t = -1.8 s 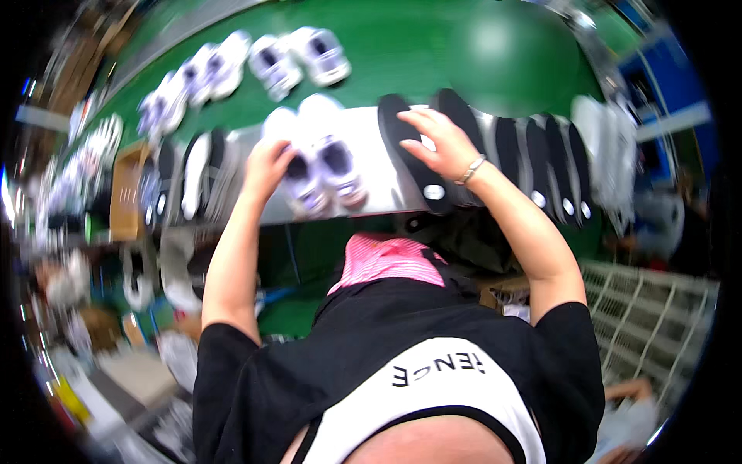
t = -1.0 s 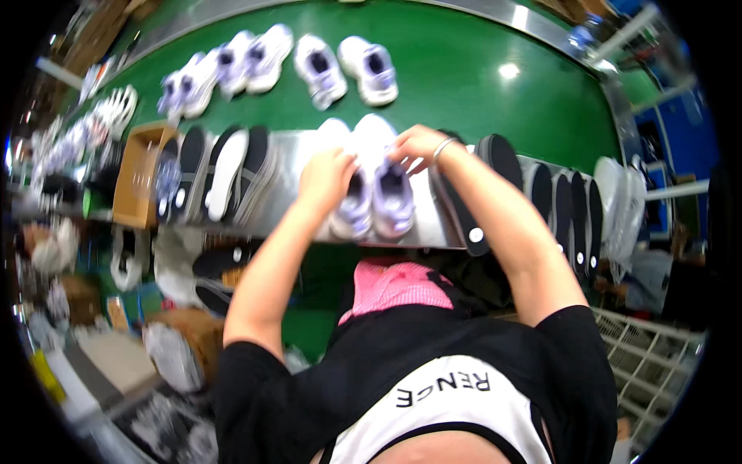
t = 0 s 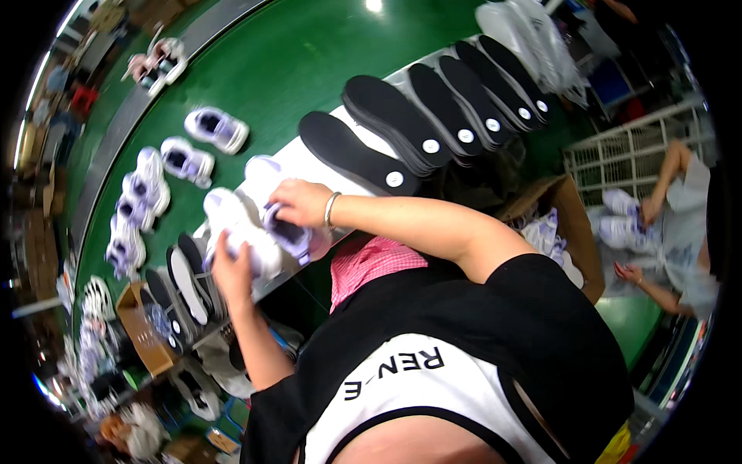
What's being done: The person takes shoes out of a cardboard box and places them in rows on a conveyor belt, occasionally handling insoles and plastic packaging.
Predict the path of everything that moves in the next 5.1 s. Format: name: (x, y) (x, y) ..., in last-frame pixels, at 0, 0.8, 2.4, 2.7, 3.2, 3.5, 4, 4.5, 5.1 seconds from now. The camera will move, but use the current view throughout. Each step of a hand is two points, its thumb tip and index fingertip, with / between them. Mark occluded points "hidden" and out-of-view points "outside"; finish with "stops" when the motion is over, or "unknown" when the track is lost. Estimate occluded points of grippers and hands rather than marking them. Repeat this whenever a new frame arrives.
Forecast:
white and lilac sneaker: (241, 232) (379, 132) (398, 126) (398, 126) (382, 127) (392, 110) (402, 105) (406, 116) (406, 116)
white and lilac sneaker: (285, 209) (290, 210) (290, 210) (290, 210) (292, 202) (289, 202) (303, 203) stops
white and lilac sneaker: hidden hidden hidden hidden hidden hidden (534, 214) (534, 214) (513, 224)
white and lilac sneaker: hidden hidden hidden hidden hidden hidden (542, 230) (542, 230) (527, 238)
left hand: (247, 245)/(228, 235) (397, 154)/(393, 120) (468, 197)/(480, 169) (388, 174)/(369, 149) (317, 246)/(300, 230) (313, 236)/(299, 225) (386, 134)/(361, 110) (505, 202)/(527, 178) (470, 255)/(470, 234)
right hand: (282, 215)/(274, 201) (582, 69)/(573, 63) (524, 265)/(525, 263) (515, 221)/(512, 212) (397, 180)/(399, 154) (415, 171)/(425, 155) (405, 167)/(408, 148) (528, 258)/(530, 258) (485, 245)/(490, 238)

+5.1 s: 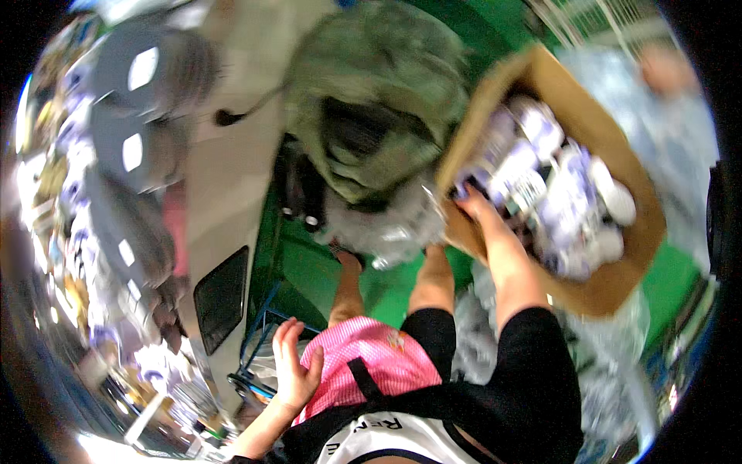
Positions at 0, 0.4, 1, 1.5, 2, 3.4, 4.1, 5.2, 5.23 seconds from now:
white and lilac sneaker: (156, 369) (156, 369) (161, 359) (152, 344) stops
white and lilac sneaker: (487, 151) (516, 177) (25, 305) (162, 383) (186, 373) (174, 355) (112, 300) (120, 308) (120, 308)
white and lilac sneaker: (516, 168) (545, 198) hidden (142, 373) (167, 366) (182, 345) (111, 276) (117, 288) (117, 288)
white and lilac sneaker: (100, 219) (100, 219) (100, 219) (100, 219) (100, 219) (100, 219) (100, 219) (120, 221) (120, 221)
white and lilac sneaker: (97, 166) (97, 166) (97, 166) (97, 166) (97, 166) (97, 166) (97, 166) (101, 201) (100, 202)
left hand: (318, 351)/(301, 326) (292, 367)/(269, 346) (176, 368)/(172, 352) (187, 417)/(187, 400) (187, 393)/(172, 392) (175, 383)/(158, 371) (91, 292)/(83, 288) (79, 225)/(86, 219) (79, 226)/(85, 220)
right hand: (453, 204)/(463, 183) (534, 192)/(524, 190) unknown

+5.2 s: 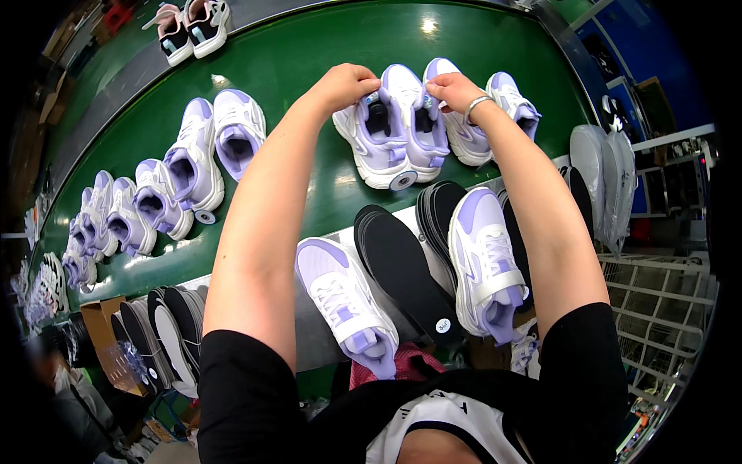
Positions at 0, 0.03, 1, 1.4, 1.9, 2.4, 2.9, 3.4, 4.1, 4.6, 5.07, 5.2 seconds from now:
white and lilac sneaker: (486, 262) (486, 262) (486, 262) (486, 262) (486, 262) (479, 267) (614, 242) (627, 278) (494, 243) (477, 250) stops
white and lilac sneaker: (347, 306) (347, 306) (347, 306) (347, 306) (347, 306) (349, 309) (329, 313) (554, 250) (548, 252) stops
white and lilac sneaker: (371, 139) (371, 139) (210, 162) stops
white and lilac sneaker: (417, 122) (417, 122) (251, 166) stops
white and lilac sneaker: (459, 116) (459, 116) (456, 116) (447, 119) hidden hidden hidden (336, 107) stops
white and lilac sneaker: (512, 106) (512, 106) (502, 123) (498, 125) (443, 124) (365, 129) stops
left hand: (379, 83)/(375, 87) (378, 83)/(375, 85) (480, 111)/(481, 94) (468, 85)/(463, 85) (416, 79)/(409, 75) (334, 299)/(299, 263) (323, 350)/(306, 315) (543, 272)/(545, 232) (410, 259)/(384, 224) (517, 365)/(530, 354) (530, 321)/(535, 306) (528, 323)/(532, 307)
right hand: (424, 86)/(424, 91) (424, 85)/(424, 90) (523, 115)/(522, 109) (521, 100)/(519, 102) (486, 100)/(486, 91) (490, 314)/(507, 249) (632, 268)/(625, 249) (629, 311)/(632, 290) (500, 298)/(518, 276) (510, 366)/(510, 363) (519, 353)/(528, 347) (518, 354)/(527, 345)

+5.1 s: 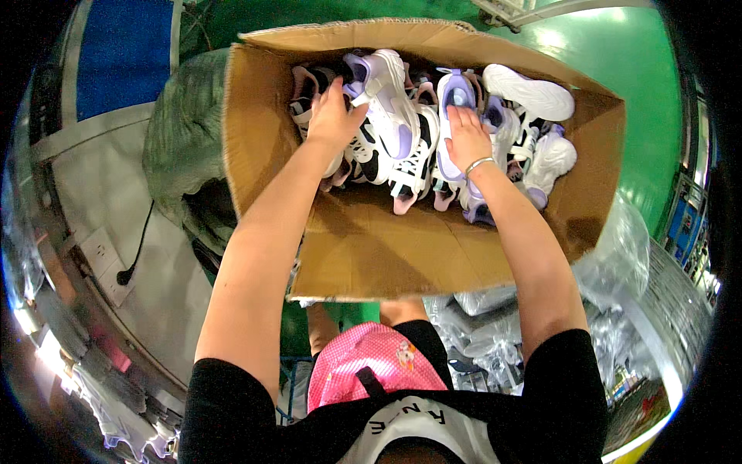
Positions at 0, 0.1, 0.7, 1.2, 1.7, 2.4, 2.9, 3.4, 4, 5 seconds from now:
white and lilac sneaker: (388, 102) (394, 100) (367, 253) hidden (197, 462) (199, 447) (202, 449) (197, 436) (87, 397) hidden
white and lilac sneaker: (457, 122) (460, 122) (464, 328) outside (222, 455) (220, 451) (219, 443) (222, 443) (97, 374) hidden
left hand: (364, 110)/(337, 82) (385, 97)/(358, 70) (351, 375)/(344, 365) outside (200, 461)/(196, 458) (214, 455)/(213, 453) (204, 452)/(205, 446) (220, 462)/(216, 457) (203, 416)/(198, 414) (252, 431)/(240, 426)
right hand: (453, 139)/(452, 109) (461, 130)/(454, 100) (515, 332)/(533, 264) outside (212, 456)/(214, 452) (191, 442)/(189, 437) (192, 445)/(190, 437) (215, 445)/(215, 441) (93, 376)/(84, 363) (505, 290)/(512, 284)

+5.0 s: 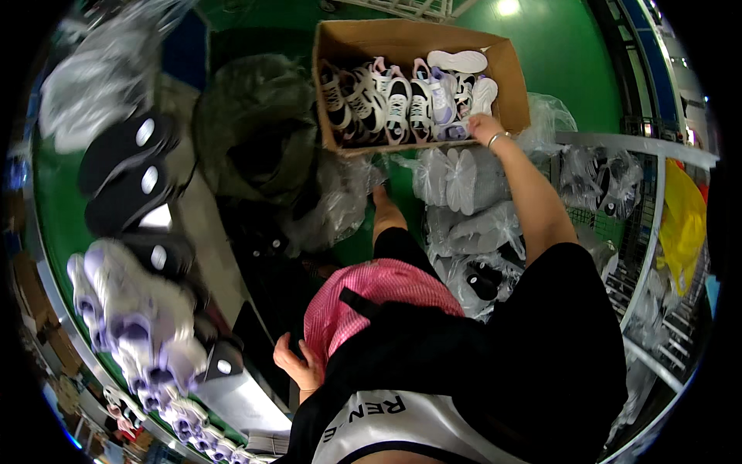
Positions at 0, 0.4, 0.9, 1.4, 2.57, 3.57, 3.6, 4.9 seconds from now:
white and lilac sneaker: (443, 99) (443, 99) (446, 94) (481, 81) (176, 457) (248, 422) (248, 422) (242, 411)
white and lilac sneaker: (454, 130) (454, 130) (464, 124) (459, 120) (230, 424) (225, 415) stops
left hand: (301, 343)/(286, 337) (360, 137)/(358, 126) (440, 149)/(447, 144) (456, 141)/(459, 139) (256, 414)/(248, 417) (245, 434)/(238, 436) (242, 434)/(237, 435) (241, 428)/(234, 423)
right hand: (467, 126)/(471, 127) (460, 102)/(451, 86) (459, 88)/(460, 80) (502, 85)/(496, 87) outside (217, 411)/(211, 406) (214, 410)/(209, 403) (118, 282)/(107, 275)

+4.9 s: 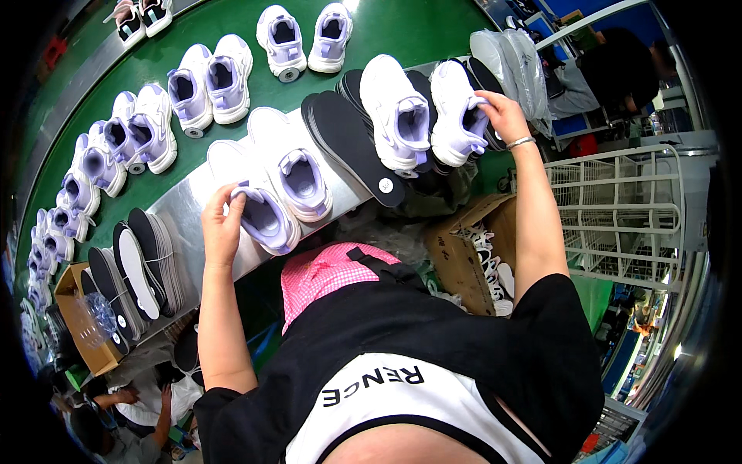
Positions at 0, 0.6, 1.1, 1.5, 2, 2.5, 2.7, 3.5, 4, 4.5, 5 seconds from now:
white and lilac sneaker: (395, 114) (395, 114) (395, 114) (381, 110) (384, 111) (403, 91) (401, 32) (242, 196) outside (311, 21) (454, 39)
white and lilac sneaker: (457, 113) (463, 108) (438, 104) (450, 116) stops
white and lilac sneaker: (252, 197) (236, 191) (333, 119) (303, 89) (298, 112) (343, 128) (365, 128) (359, 133) stops
white and lilac sneaker: (290, 162) (290, 162) (290, 162) (290, 162) (290, 162) (290, 162) (290, 162) (288, 165) outside (351, 17) (467, 44)
left hand: (243, 196)/(242, 186) (200, 179)/(200, 165) (318, 103)/(323, 87) (273, 63)/(279, 47) (266, 84)/(268, 67) (357, 131)/(361, 112) (343, 136)/(332, 103) (243, 227)/(231, 220) (264, 158)/(248, 149) (288, 159)/(268, 147) (260, 156)/(245, 145)
right hand: (481, 106)/(478, 95) (488, 86)/(484, 79) (455, 129)/(461, 109) (424, 125)/(422, 106) (403, 90)/(394, 82) (415, 51)/(412, 45) (452, 0)/outside (287, 230)/(285, 219) (333, 61)/(340, 27) (326, 51)/(326, 38) (461, 138)/(472, 127)

